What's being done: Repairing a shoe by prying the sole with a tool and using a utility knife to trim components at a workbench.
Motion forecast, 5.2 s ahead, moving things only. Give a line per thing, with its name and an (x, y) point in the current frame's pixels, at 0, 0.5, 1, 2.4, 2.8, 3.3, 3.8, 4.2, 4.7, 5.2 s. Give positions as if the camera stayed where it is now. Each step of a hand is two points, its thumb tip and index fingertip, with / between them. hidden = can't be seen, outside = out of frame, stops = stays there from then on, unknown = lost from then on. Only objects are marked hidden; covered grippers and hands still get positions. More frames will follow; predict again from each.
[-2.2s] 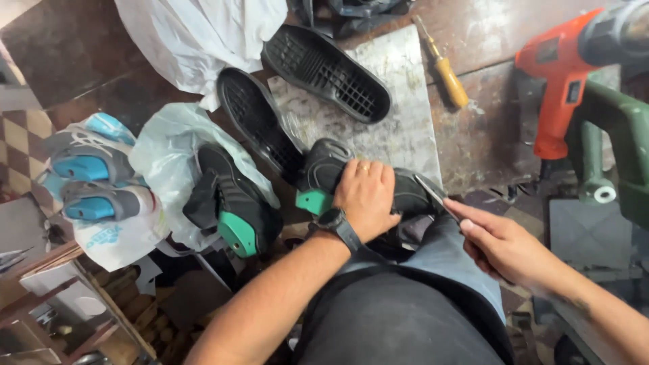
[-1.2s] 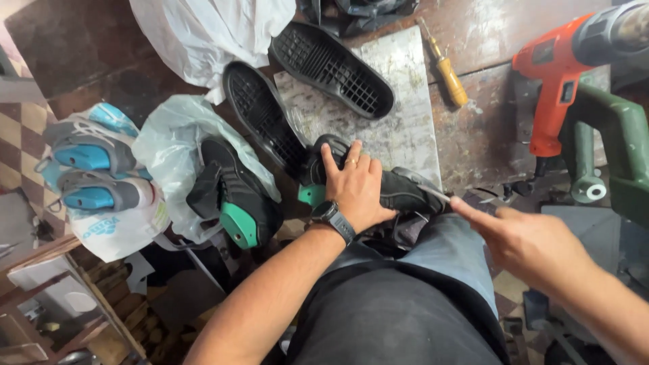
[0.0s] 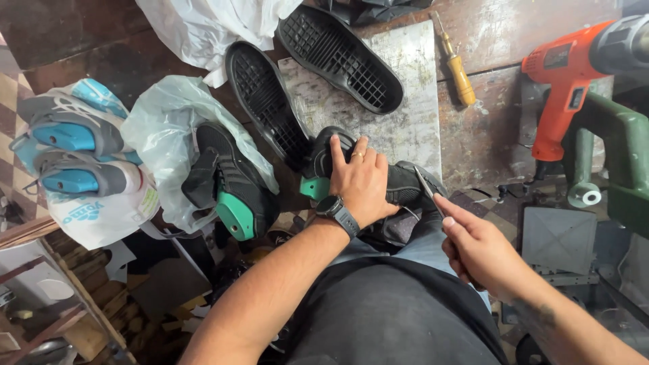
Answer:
black sneaker with green last: (371, 178) (370, 178) (372, 180) (370, 180) (371, 179) (371, 178) (370, 178) (367, 179) (373, 179) (386, 175)
flat screwdriver with black and yellow handle: (446, 215) (455, 198) (459, 200) (449, 196) (455, 193) (443, 207) (451, 194) (439, 201) (479, 194) (458, 125)
left hand: (402, 209)/(379, 162) (401, 210)/(379, 163) (401, 210)/(380, 162) (402, 210)/(380, 161) (400, 212)/(382, 164) (398, 202)/(384, 164) (401, 209)/(383, 160) (402, 205)/(384, 159) (396, 208)/(381, 169) (406, 195)/(390, 168)
right hand: (450, 221)/(438, 195) (467, 224)/(443, 191) (476, 228)/(448, 195) (446, 209)/(429, 187) (474, 217)/(443, 188) (435, 209)/(426, 189) (454, 216)/(435, 184) (433, 202)/(422, 180) (475, 216)/(463, 185) (461, 151)/(457, 137)

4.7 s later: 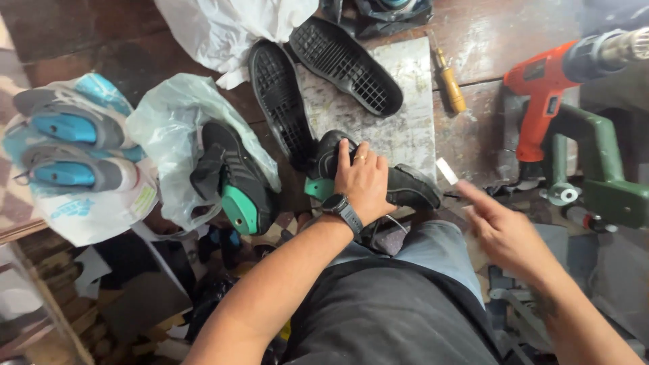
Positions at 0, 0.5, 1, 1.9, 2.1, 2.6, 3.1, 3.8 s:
black sneaker with green last: (372, 179) (385, 175) stops
flat screwdriver with black and yellow handle: (469, 194) (450, 130) (443, 135) stops
left hand: (393, 206)/(380, 169) (403, 195)/(389, 167) (406, 198)/(394, 161) (412, 204)/(391, 161) (402, 173)/(385, 166) (401, 175)/(386, 166) (419, 182)/(385, 166) (415, 191)/(388, 163)
right hand: (468, 211)/(456, 184) (454, 152)/(449, 140) (414, 165)/(415, 158) (393, 165)/(398, 161) (401, 173)/(404, 156) (409, 155)/(412, 155) (409, 137)/(423, 146) (447, 151)/(438, 149)

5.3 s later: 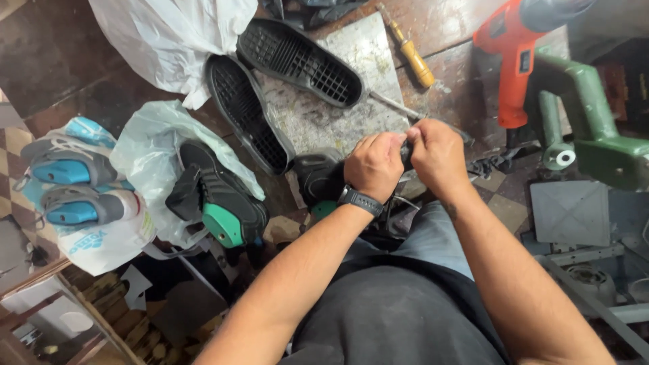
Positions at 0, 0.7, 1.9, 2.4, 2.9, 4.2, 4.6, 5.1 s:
black sneaker with green last: (360, 176) (361, 180) (368, 178) (361, 187) (327, 188) (347, 194) (352, 178) (326, 206)
left hand: (400, 137)/(397, 143) (399, 152)/(398, 149) (388, 137)/(384, 138) (358, 139)/(369, 137) (324, 168)/(314, 130) (317, 135)/(326, 161) (338, 123)/(340, 133) (319, 160)/(327, 154)
right hand: (412, 129)/(410, 135) (401, 149)/(403, 147) (418, 119)/(414, 127) (378, 138)/(379, 130) (322, 167)/(318, 134) (358, 122)/(370, 131) (359, 126)/(368, 125) (342, 178)/(339, 154)

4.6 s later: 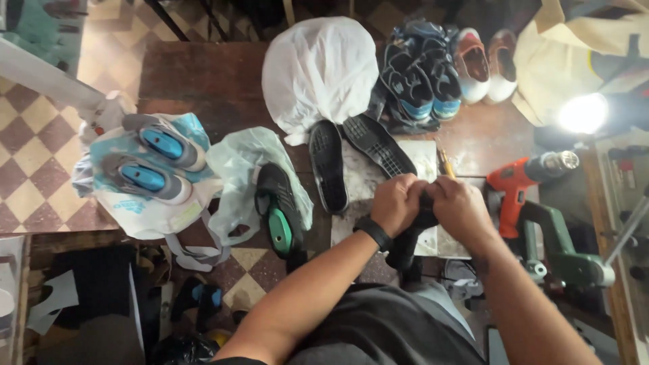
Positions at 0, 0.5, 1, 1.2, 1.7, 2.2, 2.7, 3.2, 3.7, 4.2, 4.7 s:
black sneaker with green last: (413, 225) (408, 227) (416, 236) (417, 237) (420, 237) (406, 229) (389, 212) (398, 249) (391, 239) (401, 236) (399, 234)
flat screwdriver with black and yellow handle: (447, 204) (447, 204) (447, 204) (447, 204) (447, 204) (445, 207) (444, 208) (452, 252) (429, 251) (433, 245) (420, 239)
left hand: (423, 183)/(416, 192) (422, 192)/(422, 193) (427, 207)/(429, 207) (428, 211)/(425, 212) (430, 201)/(422, 211) (406, 192)/(402, 198) (397, 203)/(376, 175) (379, 198)/(374, 192) (401, 211)/(361, 186) (408, 205)/(367, 182) (405, 208)/(371, 184)
right hand: (431, 191)/(434, 194) (429, 210)/(430, 196) (427, 222)/(431, 205) (435, 219)/(436, 212) (436, 204)/(443, 214) (436, 193)/(423, 187) (445, 228)/(448, 209) (449, 263)/(450, 243) (425, 272)/(427, 249) (430, 263)/(426, 238) (417, 256)/(414, 235)

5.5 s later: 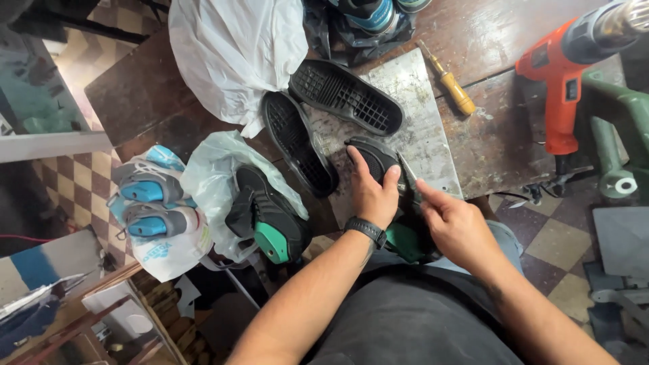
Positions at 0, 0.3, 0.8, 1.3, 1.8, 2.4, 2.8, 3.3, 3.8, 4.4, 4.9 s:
flat screwdriver with black and yellow handle: (422, 191) (431, 198) (423, 196) (423, 188) (422, 187) (427, 195) (426, 189) (436, 191) (438, 188) (448, 190) (432, 201)
left hand: (393, 169)/(347, 149) (394, 167)/(347, 147) (396, 167)/(349, 147) (396, 167)/(350, 145) (398, 166)/(350, 144) (397, 168)/(351, 147) (396, 166)/(349, 145) (396, 172)/(348, 144) (398, 161)/(346, 144) (411, 178)/(371, 139) (411, 184)/(367, 140)
right hand: (424, 210)/(415, 187) (441, 218)/(426, 191) (427, 215)/(418, 189) (430, 213)/(418, 184) (432, 209)/(420, 187) (433, 213)/(419, 185) (434, 206)/(420, 181) (443, 216)/(435, 186) (443, 199)/(429, 179) (457, 198)/(435, 189) (440, 208)/(425, 195)

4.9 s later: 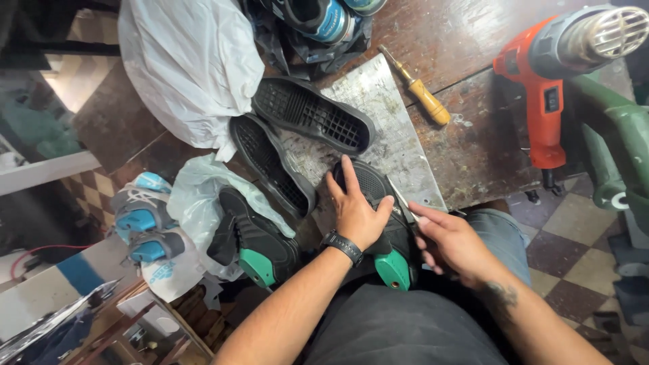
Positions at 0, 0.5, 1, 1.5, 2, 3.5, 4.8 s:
flat screwdriver with black and yellow handle: (414, 217) (417, 210) (426, 221) (405, 199) (420, 207) (398, 189) (406, 204)
left hand: (390, 201)/(341, 157) (390, 207)/(345, 160) (393, 213)/(351, 164) stops
right hand: (423, 224)/(408, 209) (423, 220)/(410, 203) (433, 235)/(418, 214) (411, 213)/(399, 197) (427, 222)/(411, 204) (406, 198)/(391, 181) (413, 204)/(399, 189)

